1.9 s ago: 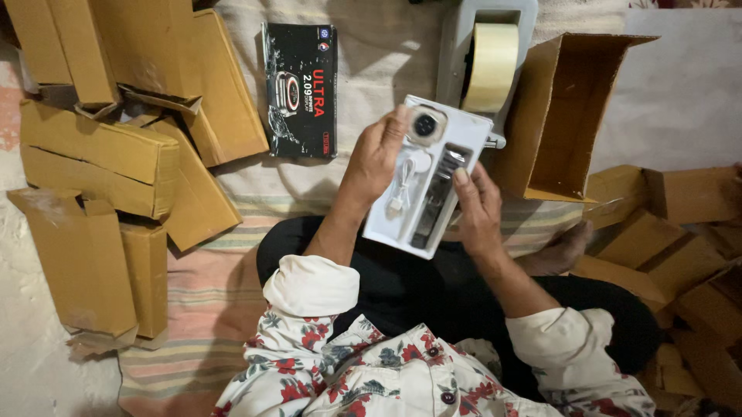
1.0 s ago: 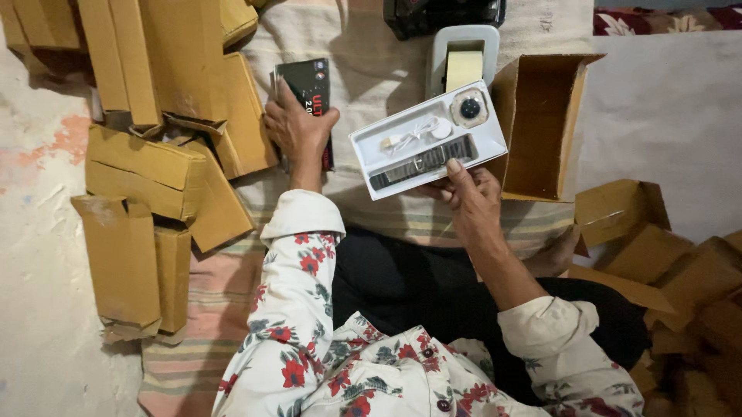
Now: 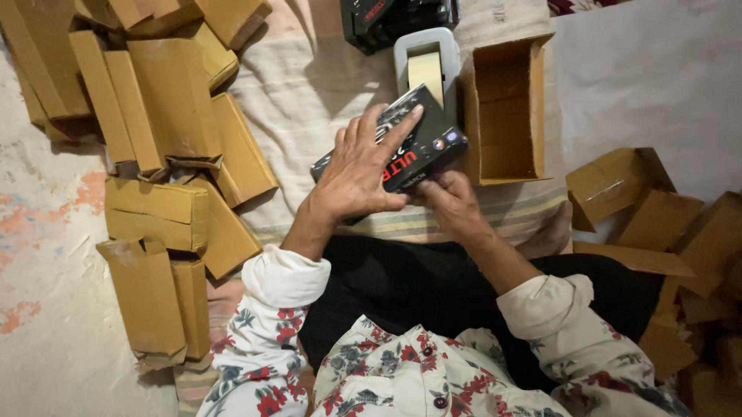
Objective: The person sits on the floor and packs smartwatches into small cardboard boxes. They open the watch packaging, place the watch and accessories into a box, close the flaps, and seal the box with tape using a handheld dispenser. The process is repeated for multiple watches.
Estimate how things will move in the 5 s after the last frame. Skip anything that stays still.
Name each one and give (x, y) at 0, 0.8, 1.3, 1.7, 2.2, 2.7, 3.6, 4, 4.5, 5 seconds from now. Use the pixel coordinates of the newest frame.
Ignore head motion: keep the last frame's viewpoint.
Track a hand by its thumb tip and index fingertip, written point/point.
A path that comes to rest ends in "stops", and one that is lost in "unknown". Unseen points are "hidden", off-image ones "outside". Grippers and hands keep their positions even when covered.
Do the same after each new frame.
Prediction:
black ULTRA smartwatch box lid: (394, 148) (269, 167) (232, 174) (229, 162) (308, 164) (333, 145) (329, 134) (326, 134) (321, 137) (302, 154)
small brown cardboard box: (507, 110) (512, 113) (370, 109) (348, 124) (367, 120) (353, 126) (346, 132) (336, 135) (339, 139) (347, 135)
left hand: (405, 204)/(417, 109) (247, 152)/(271, 149) (219, 162)/(245, 151) (236, 139)/(273, 132) (302, 134)/(316, 131) (362, 129)/(333, 126) (362, 157)/(359, 126) (371, 173)/(363, 148) (373, 175)/(360, 151) (357, 137)/(339, 121)
right hand: (421, 184)/(409, 181) (484, 150)/(514, 130) (370, 172)/(364, 150) (360, 169)/(361, 162) (399, 128)/(387, 134) (379, 142)/(391, 121) (398, 195)/(400, 147) (391, 192)/(387, 187) (386, 192)/(386, 189) (395, 190)/(396, 152)

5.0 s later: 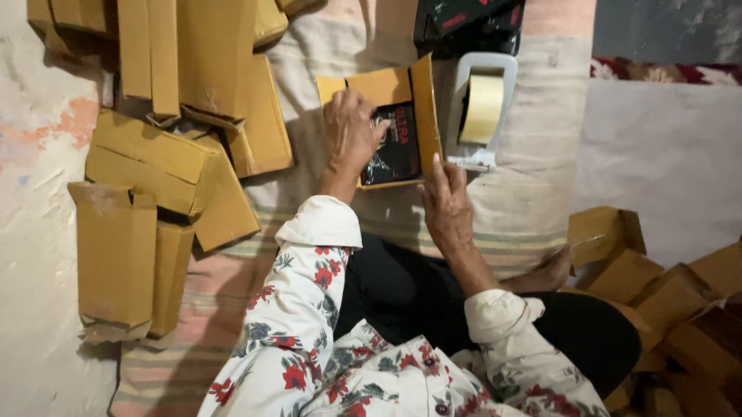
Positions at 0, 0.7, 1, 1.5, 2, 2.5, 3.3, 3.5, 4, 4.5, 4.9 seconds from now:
small brown cardboard box: (383, 125) (385, 127) (389, 109) (381, 114) (383, 116) (390, 118) (387, 115) (391, 118) (392, 122) (395, 119) (396, 110)
left hand: (389, 129)/(374, 109) (396, 111)/(353, 70) (398, 112)/(384, 79) (432, 128)/(388, 78) (461, 168)/(421, 96) (450, 167)/(427, 138) (471, 179)/(437, 158) (476, 173)/(455, 122) (452, 169)/(430, 122) (452, 179)/(448, 142) (408, 209)/(405, 205)
right hand: (421, 190)/(435, 153) (424, 161)/(432, 125) (415, 171)/(421, 137) (470, 186)/(473, 186) (472, 137)/(495, 137) (471, 178)/(466, 188) (461, 181)/(457, 184) (455, 189)/(450, 185) (406, 133)/(404, 147) (393, 110)/(397, 123) (396, 108)/(399, 121)

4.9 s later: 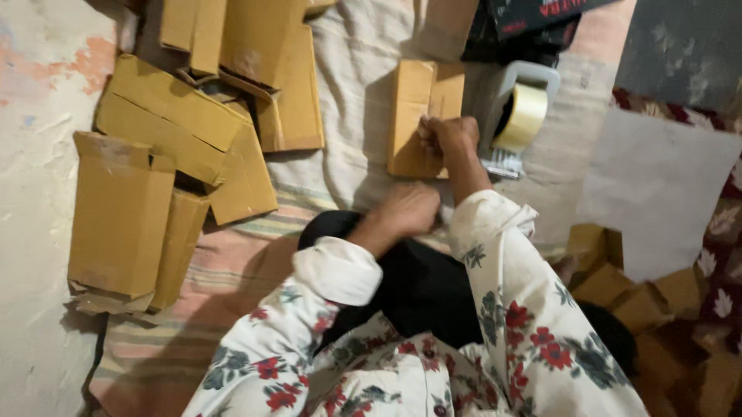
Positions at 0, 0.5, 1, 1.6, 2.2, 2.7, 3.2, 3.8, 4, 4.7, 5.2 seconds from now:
small brown cardboard box: (425, 118) (428, 114) (430, 121) (428, 128) (408, 128) (412, 150) (409, 149) (406, 145) stops
left hand: (425, 217)/(420, 212) (392, 119)/(412, 86) (409, 109)/(416, 88) (445, 112)/(429, 66) (401, 115)/(344, 105) (389, 110)/(363, 112) (357, 98)/(354, 98) (359, 92)/(358, 104) (357, 94)/(352, 101) (366, 105)/(364, 86) (366, 97)/(354, 102)
right hand: (425, 116)/(427, 129) (431, 119)/(427, 131) (428, 116)/(426, 128) (423, 162)/(428, 186) (405, 126)/(459, 129) (395, 116)/(436, 94) (371, 116)/(385, 84) (360, 145)/(383, 105) (387, 168)/(433, 112) (389, 189)/(417, 111) (407, 186)/(451, 151)

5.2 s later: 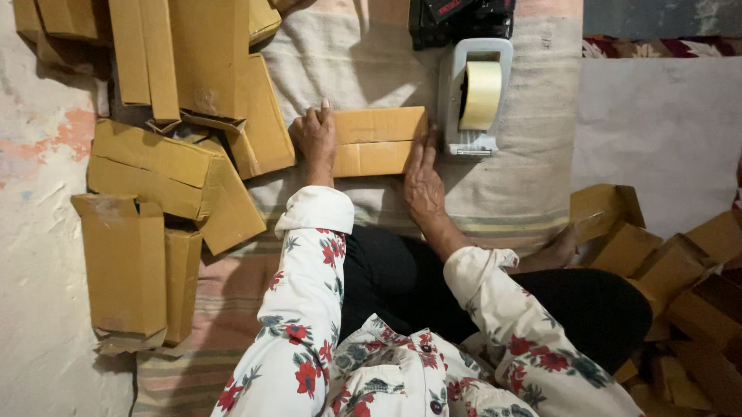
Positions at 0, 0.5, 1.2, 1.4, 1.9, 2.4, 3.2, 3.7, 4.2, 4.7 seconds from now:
small brown cardboard box: (373, 141) (357, 142) (370, 133) (357, 131) (371, 129) (375, 136) (375, 141) (381, 138) (374, 138) (376, 151)
left hand: (331, 102)/(323, 110) (306, 100)/(329, 116) (323, 140)/(306, 145) (325, 122)/(307, 141) (361, 176)/(338, 106) (329, 160)/(321, 105) (332, 110)/(332, 105) (335, 103)/(332, 106) (357, 120)/(321, 118) (356, 140)/(333, 114)
right hand: (387, 179)/(421, 136) (381, 179)/(406, 137) (314, 108)/(332, 97) (354, 119)/(381, 96) (368, 170)/(404, 103) (388, 172)/(401, 114) (396, 127)/(416, 94) (338, 144)/(346, 98) (377, 193)/(393, 120) (395, 168)/(394, 122)

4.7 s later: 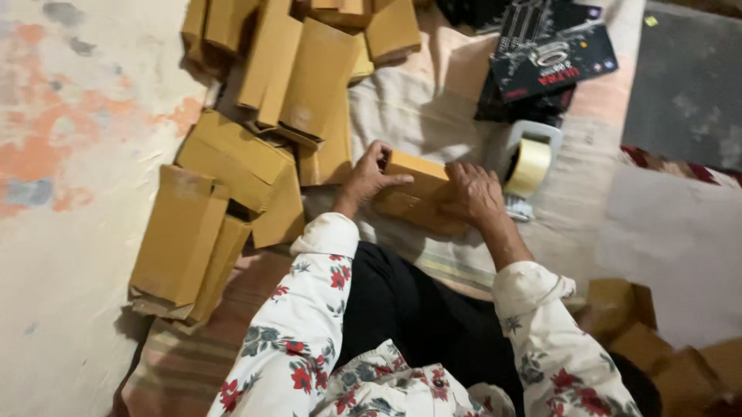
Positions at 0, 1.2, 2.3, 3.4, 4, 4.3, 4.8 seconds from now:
small brown cardboard box: (424, 192) (660, 201) (634, 217) stops
black ULTRA smartwatch box lid: (554, 61) (554, 61) (554, 57) (426, 213) (450, 215) (440, 206) (419, 187)
white tray with orange-strap smartwatch: hidden hidden hidden (447, 213) (454, 216) (454, 212) (452, 196)
left hand: (411, 178)/(393, 153) (403, 198)/(399, 184) (513, 96)/(525, 39) (431, 226)/(429, 229) (455, 225)/(434, 211) (442, 211)/(426, 201) (420, 194)/(421, 178)
right hand: (441, 209)/(448, 170) (637, 219)/(631, 210) (446, 227)/(445, 243) (460, 221)/(465, 207) (451, 236)/(450, 199) (460, 229)/(441, 207) (458, 217)/(456, 197)

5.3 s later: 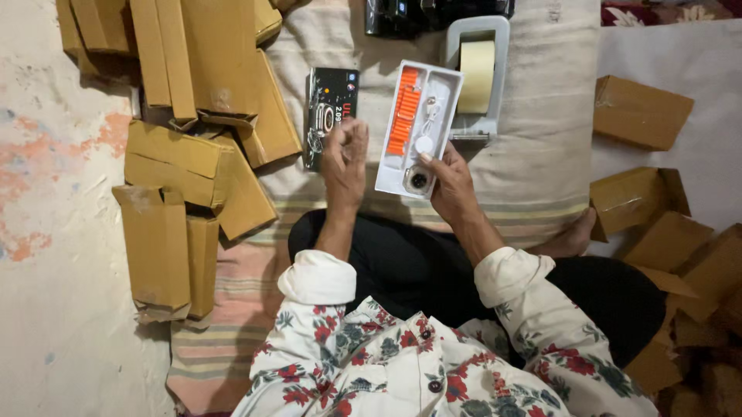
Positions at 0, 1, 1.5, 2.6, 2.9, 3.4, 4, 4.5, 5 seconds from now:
white tray with orange-strap smartwatch: (419, 130) (451, 106) (471, 108) (458, 114) (448, 108) (440, 148) (416, 152) (416, 180) (395, 126)
left hand: (364, 130)/(362, 126) (384, 91)/(412, 88) (399, 105)/(429, 104) (384, 107)/(413, 106) (373, 103)/(398, 97) (398, 106)/(420, 114) (380, 97)/(429, 89) (411, 123)/(456, 120) (347, 82)/(402, 62)
right hand: (427, 155)/(424, 137) (495, 130)/(501, 121) (404, 184)/(419, 134) (452, 145)/(508, 92) (409, 178)/(449, 121) (471, 150)/(478, 145) (420, 176)/(448, 142) (396, 181)/(434, 119) (363, 245)/(376, 186)

